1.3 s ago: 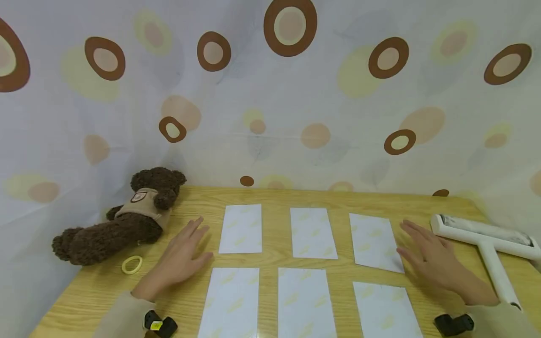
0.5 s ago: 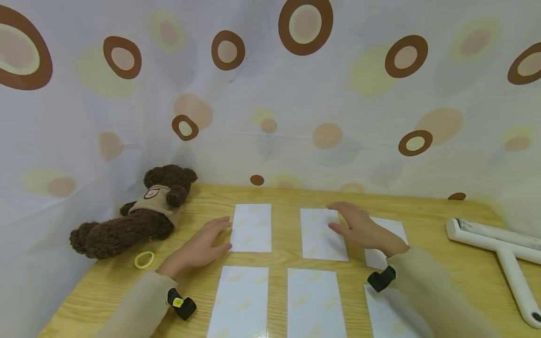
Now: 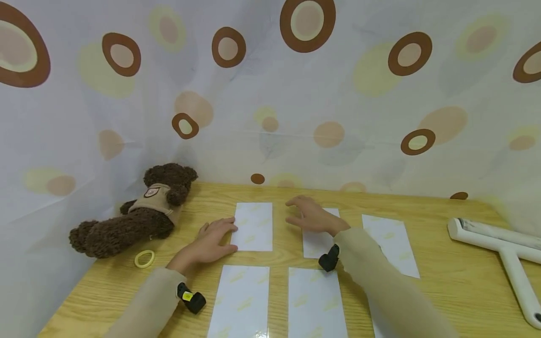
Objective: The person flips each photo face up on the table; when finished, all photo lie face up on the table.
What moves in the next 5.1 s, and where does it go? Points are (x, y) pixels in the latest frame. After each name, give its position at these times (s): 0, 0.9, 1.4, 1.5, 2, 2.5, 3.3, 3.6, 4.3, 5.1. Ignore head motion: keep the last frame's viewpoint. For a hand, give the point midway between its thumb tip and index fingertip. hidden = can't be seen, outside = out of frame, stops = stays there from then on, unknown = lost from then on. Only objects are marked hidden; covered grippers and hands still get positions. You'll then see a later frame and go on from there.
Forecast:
photo of a person in a red sweater: (320, 238) (320, 238) (320, 238) (320, 238) (320, 238) (320, 238) (320, 238) (320, 238) (320, 238) (334, 238)
left hand: (245, 234) (246, 233) (242, 220) (241, 218) (252, 217) (263, 211) (256, 231) (256, 232) (290, 231) (313, 244)
right hand: (292, 210) (266, 211) (261, 209) (261, 213) (260, 202) (268, 201) (278, 216) (281, 210) (314, 209) (324, 218)

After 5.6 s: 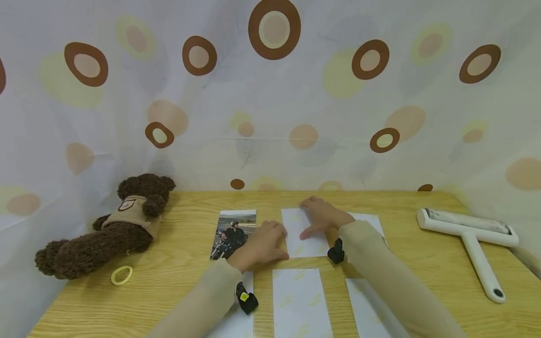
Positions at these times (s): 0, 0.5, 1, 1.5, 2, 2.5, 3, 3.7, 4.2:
left hand: (294, 241) (294, 235) (289, 216) (303, 216) (307, 226) (302, 236) (295, 237) (304, 235) (335, 236)
right hand: (305, 218) (304, 214) (302, 217) (301, 211) (311, 207) (321, 218) (316, 221) (320, 216) (338, 214)

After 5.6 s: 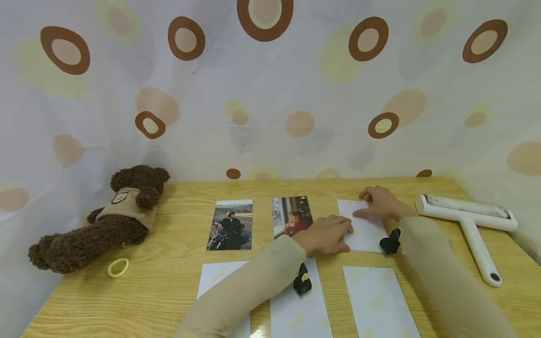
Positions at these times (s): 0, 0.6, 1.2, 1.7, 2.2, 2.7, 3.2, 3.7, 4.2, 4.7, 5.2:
photo of a lion: (363, 226) (363, 225) (364, 223) (364, 225) (366, 221) (365, 222) (358, 222) (357, 225) (353, 223) (344, 226) (344, 226)
left hand: (355, 237) (352, 231) (355, 223) (365, 202) (375, 208) (364, 229) (353, 229) (349, 229) (334, 237) (283, 252) (238, 287)
right hand: (360, 205) (359, 206) (361, 200) (361, 198) (371, 196) (375, 205) (371, 215) (374, 217) (369, 212) (323, 226) (272, 258)

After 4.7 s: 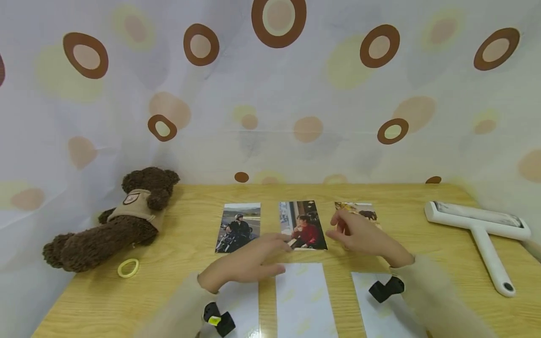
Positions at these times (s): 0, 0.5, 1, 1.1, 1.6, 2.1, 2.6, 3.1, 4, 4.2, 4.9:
photo of a woman in a white dress by the sea: (238, 306) (238, 306) (226, 310) (223, 309) (219, 315) (216, 311) (210, 308) (202, 312) (220, 318) (216, 320) (215, 318)
left hand: (292, 256) (246, 290) (234, 306) (234, 306) (234, 305) (223, 291) (230, 270) (234, 269) (238, 304) (236, 308) (238, 298)
right hand: (332, 231) (281, 262) (252, 273) (252, 272) (256, 276) (253, 274) (253, 289) (243, 276) (255, 277) (257, 280) (264, 279)

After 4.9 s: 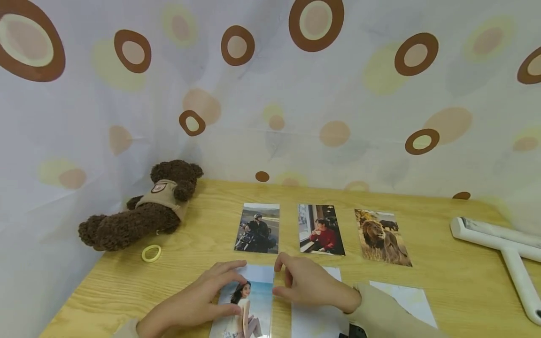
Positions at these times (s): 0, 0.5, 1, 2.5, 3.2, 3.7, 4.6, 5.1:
photo of a woman in a white dress by the sea: (247, 303) (253, 293) stops
photo of a yoga pose on a beach: (316, 314) (316, 314) (325, 305) (326, 300) (325, 307) (334, 303) (326, 304) (326, 307)
left hand: (254, 293) (287, 289) (309, 309) (317, 268) (331, 287) (331, 296) (316, 303) (317, 303)
right hand: (280, 278) (321, 282) (332, 283) (336, 279) (337, 272) (348, 276) (351, 285) (353, 281)

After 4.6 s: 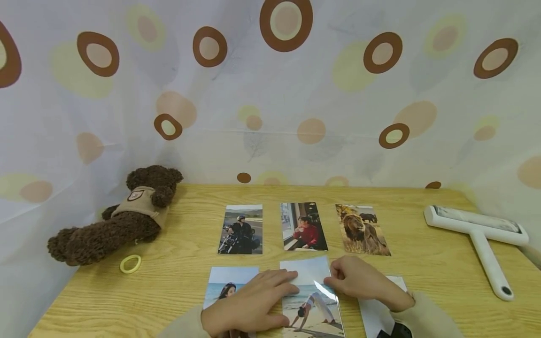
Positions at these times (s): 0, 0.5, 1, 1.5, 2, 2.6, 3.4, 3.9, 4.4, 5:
photo of a yoga pose on a beach: (310, 300) (311, 302) (302, 278) stops
photo of a man in a light jacket: (380, 312) (380, 312) (380, 312) (380, 312) (390, 306) (392, 302) (398, 294) (396, 291) (388, 295) (385, 298)
left hand: (302, 299) (302, 299) (317, 296) (373, 314) (381, 322) (373, 300) (385, 268) (392, 288) (381, 307) (377, 308)
right hand: (334, 279) (337, 275) (350, 272) (381, 279) (394, 284) (397, 281) (391, 272) (402, 256) unknown

